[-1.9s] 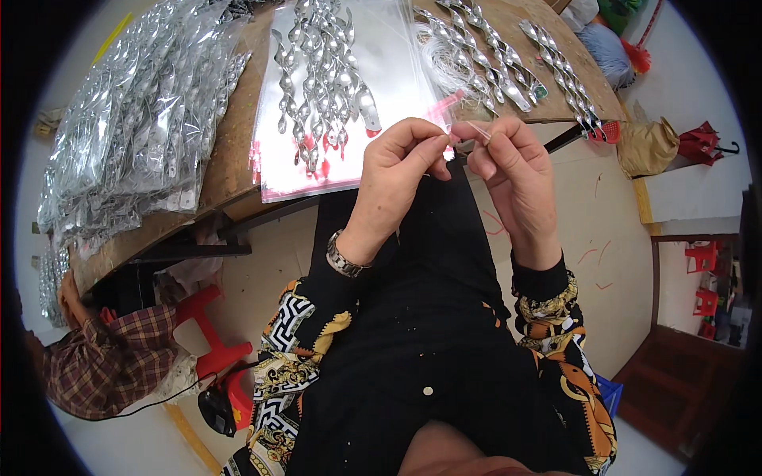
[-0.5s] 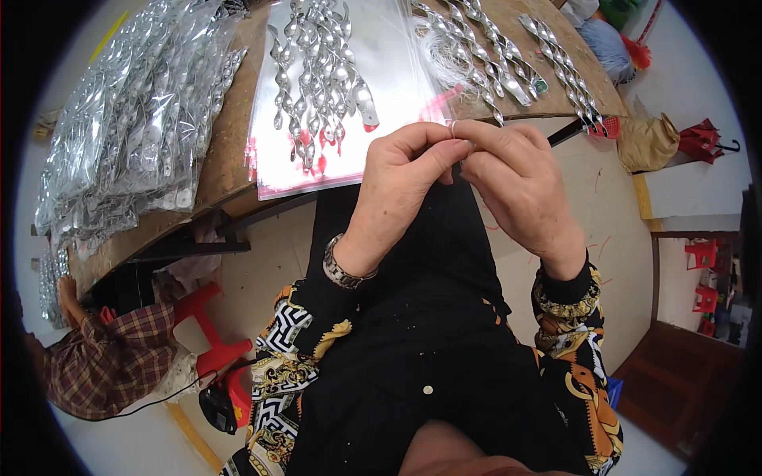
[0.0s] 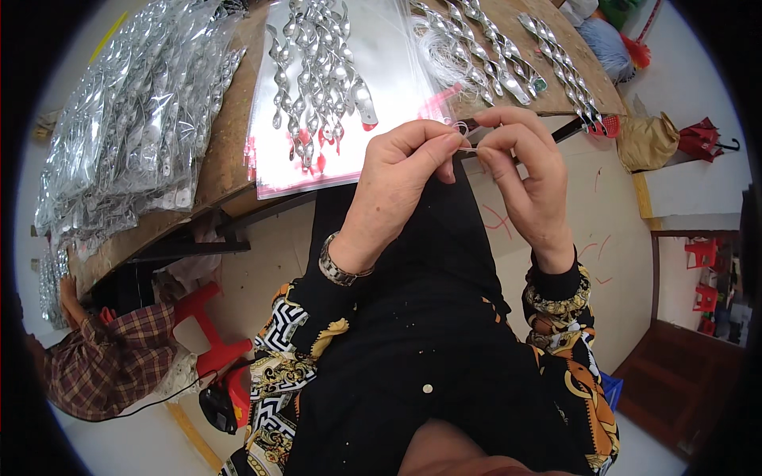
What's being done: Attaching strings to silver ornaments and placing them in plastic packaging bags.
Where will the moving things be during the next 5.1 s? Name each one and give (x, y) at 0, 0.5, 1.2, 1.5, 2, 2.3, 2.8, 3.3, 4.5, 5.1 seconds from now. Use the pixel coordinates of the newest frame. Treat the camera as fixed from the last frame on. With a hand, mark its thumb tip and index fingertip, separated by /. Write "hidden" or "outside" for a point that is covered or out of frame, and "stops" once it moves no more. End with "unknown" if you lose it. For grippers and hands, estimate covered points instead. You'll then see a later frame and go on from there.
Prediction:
thin white string: (464, 134) (472, 141) (468, 137) (466, 134) (464, 137) (465, 138) (464, 134) (463, 131) (501, 129) (498, 149)
left hand: (452, 139)/(464, 144) (461, 148)/(470, 154) (460, 147)/(468, 151) (456, 145)/(466, 147) (460, 146)/(469, 148) (460, 146)/(469, 150) (458, 146)/(468, 148) (456, 141)/(470, 147) (445, 147)/(454, 158) (477, 168)/(482, 177)
right hand: (486, 153)/(489, 152) (487, 140)/(486, 140) (488, 136)/(481, 129) (489, 145)/(482, 136) (483, 147)/(479, 138) (481, 146)/(480, 140) (479, 146)/(479, 139) (480, 140)/(478, 136) (570, 100)/(562, 92) (534, 111)/(530, 89)

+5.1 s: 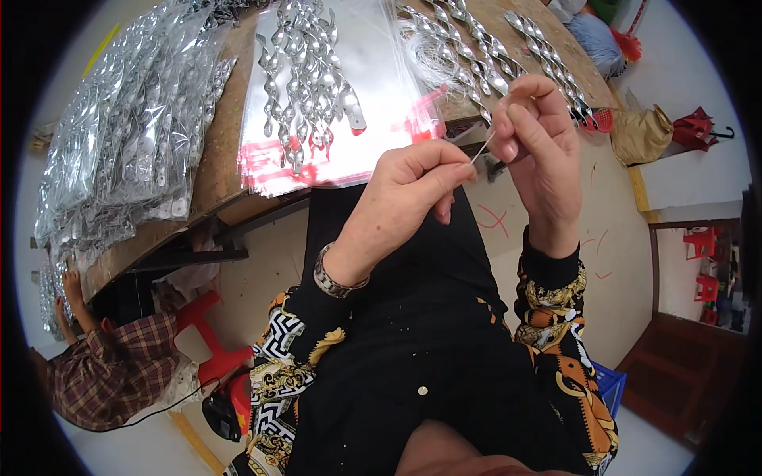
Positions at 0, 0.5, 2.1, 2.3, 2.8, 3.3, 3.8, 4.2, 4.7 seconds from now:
thin white string: (483, 148) (495, 148) (546, 213) (525, 212) (537, 223) (553, 214) (586, 211) (581, 208) (558, 193)
left hand: (463, 167)/(470, 176) (458, 172)/(464, 184) (507, 211)/(511, 218) (515, 210)/(513, 219) (525, 221)/(520, 226) (543, 214)/(541, 221) (572, 208)/(569, 218) (560, 203)/(556, 214) (539, 185)/(535, 198)
right hand: (518, 107)/(513, 85) (549, 105)/(544, 86) (587, 209)/(581, 183) (527, 223)/(533, 207) (553, 232)/(556, 231) (567, 222)/(565, 223) (599, 222)/(602, 222) (602, 217)/(602, 216) (581, 204)/(578, 203)

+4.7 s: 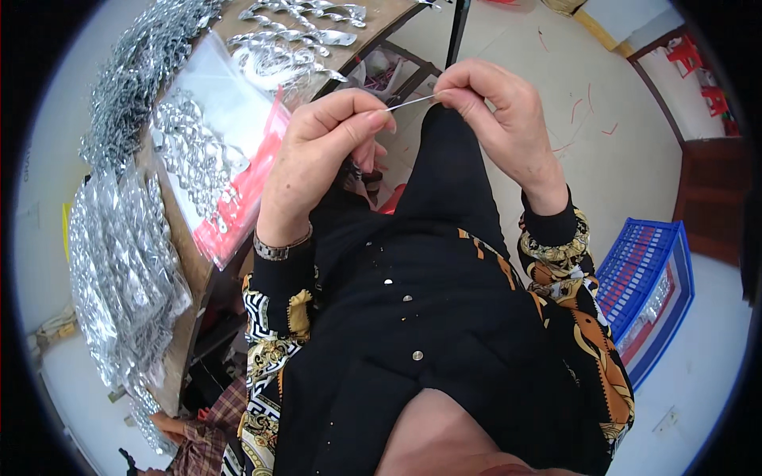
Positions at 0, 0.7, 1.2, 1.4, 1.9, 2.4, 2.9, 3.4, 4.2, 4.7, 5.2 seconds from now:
twisted silver ornament: (355, 170) (350, 192) (361, 194) (362, 199) (364, 203) (364, 207) (356, 214) (349, 215) (328, 171) (315, 143) (335, 95)
thin white string: (411, 102) (395, 121) (399, 124) (397, 127) (406, 132) (406, 131) (403, 128) (412, 104) (400, 86) (281, 117) (208, 55)
left hand: (380, 113)/(391, 125) (369, 131)/(383, 140) (378, 136)/(391, 144) (377, 139)/(391, 146) (384, 140)/(395, 147) (384, 144)/(393, 152) (381, 147)/(392, 157) (369, 155)/(380, 166) (358, 141)/(367, 153) (226, 90)/(242, 82) (183, 84)/(199, 58)
right hand: (450, 92)/(446, 93) (430, 108)/(425, 108) (431, 115)/(425, 114) (429, 121)/(423, 119) (440, 132)/(436, 131) (439, 121)/(434, 121) (434, 108)/(429, 108) (458, 60)/(453, 61) (445, 37)/(441, 39) (356, 158)/(342, 153) (391, 132)/(392, 131)

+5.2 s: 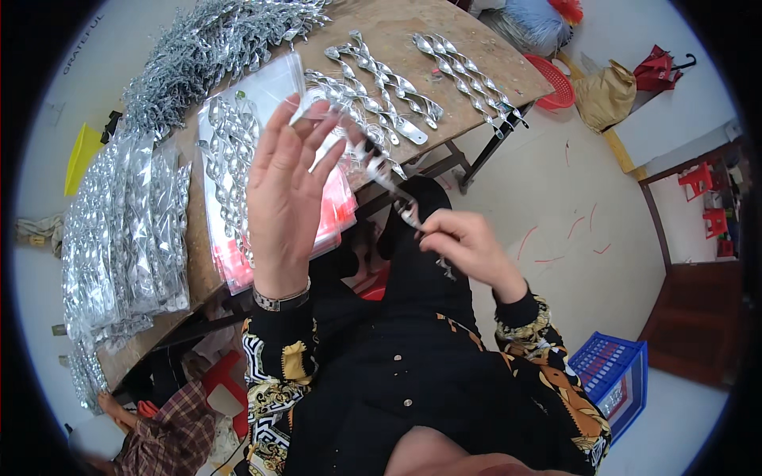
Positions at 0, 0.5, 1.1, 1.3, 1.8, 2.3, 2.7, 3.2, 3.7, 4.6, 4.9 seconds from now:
twisted silver ornament: (394, 190) (462, 80) (457, 72) stops
twisted silver ornament: (400, 84) (400, 84) (400, 84) (400, 84) (400, 84) (400, 84) (386, 77) (397, 73) (394, 53) (322, 216) (308, 190)
left hand: (282, 133)/(300, 106) (305, 204)/(319, 192) (296, 220)/(309, 209) (293, 222)/(306, 211) (291, 237)/(306, 227) (299, 258)/(314, 249) (316, 241)/(332, 234) (333, 232)/(349, 225) (318, 209)/(333, 200) (320, 221)/(333, 195) (312, 205)/(313, 178)
right hand: (428, 240)/(428, 239) (469, 100)/(477, 100) (458, 83)/(467, 79) (459, 90)/(466, 81) (434, 89)/(442, 86) (417, 81)/(429, 80) (407, 78)/(415, 78) (409, 80)/(417, 76) (416, 69)/(413, 59) (363, 178)/(341, 168) (367, 149)/(359, 140)

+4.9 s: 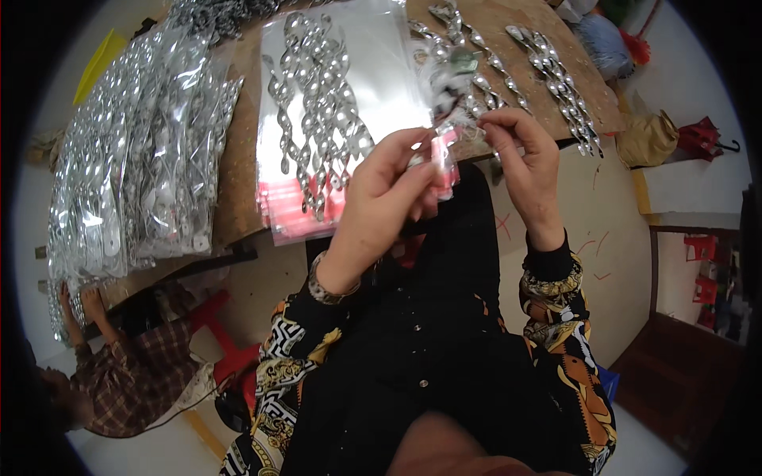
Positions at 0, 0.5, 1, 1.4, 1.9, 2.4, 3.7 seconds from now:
twisted silver ornament: (426, 149) (446, 174) (468, 165) (468, 170) (464, 175) (427, 142) (396, 141)
left hand: (431, 169)/(431, 137) (445, 187)/(451, 158) (453, 177)/(474, 145) (470, 169)/(481, 156) (472, 175)/(483, 155) (437, 157)/(437, 144) (416, 143)/(421, 148)
right hand: (493, 129)/(487, 117) (475, 107)/(476, 102) (461, 100)/(463, 96) (457, 96)/(461, 92) (454, 98)/(457, 95) (463, 95)/(467, 92) (474, 91)/(476, 93)

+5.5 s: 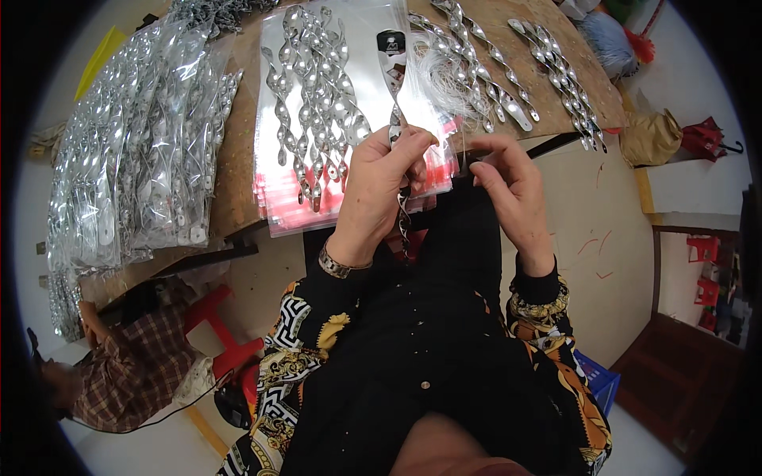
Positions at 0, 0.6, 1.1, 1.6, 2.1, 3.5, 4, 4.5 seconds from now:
twisted silver ornament: (395, 133) (405, 137) (438, 152) (460, 137) (435, 138) (440, 141) (445, 140) (456, 148)
thin white string: (463, 152) (451, 164) (492, 123) (467, 127) (457, 134) (460, 137) (461, 139) (463, 163)
left hand: (424, 133)/(430, 143) (431, 148)/(437, 154) (458, 171)/(457, 181) (449, 154)/(459, 135) (427, 135)/(442, 125) (431, 144)/(440, 130) (438, 152)/(443, 134) (449, 168)/(452, 148)
right hand: (479, 169)/(473, 159) (460, 176)/(459, 179) (524, 120)/(518, 121) (483, 126)/(478, 126) (487, 147)/(484, 147) (478, 155)/(477, 159) unknown

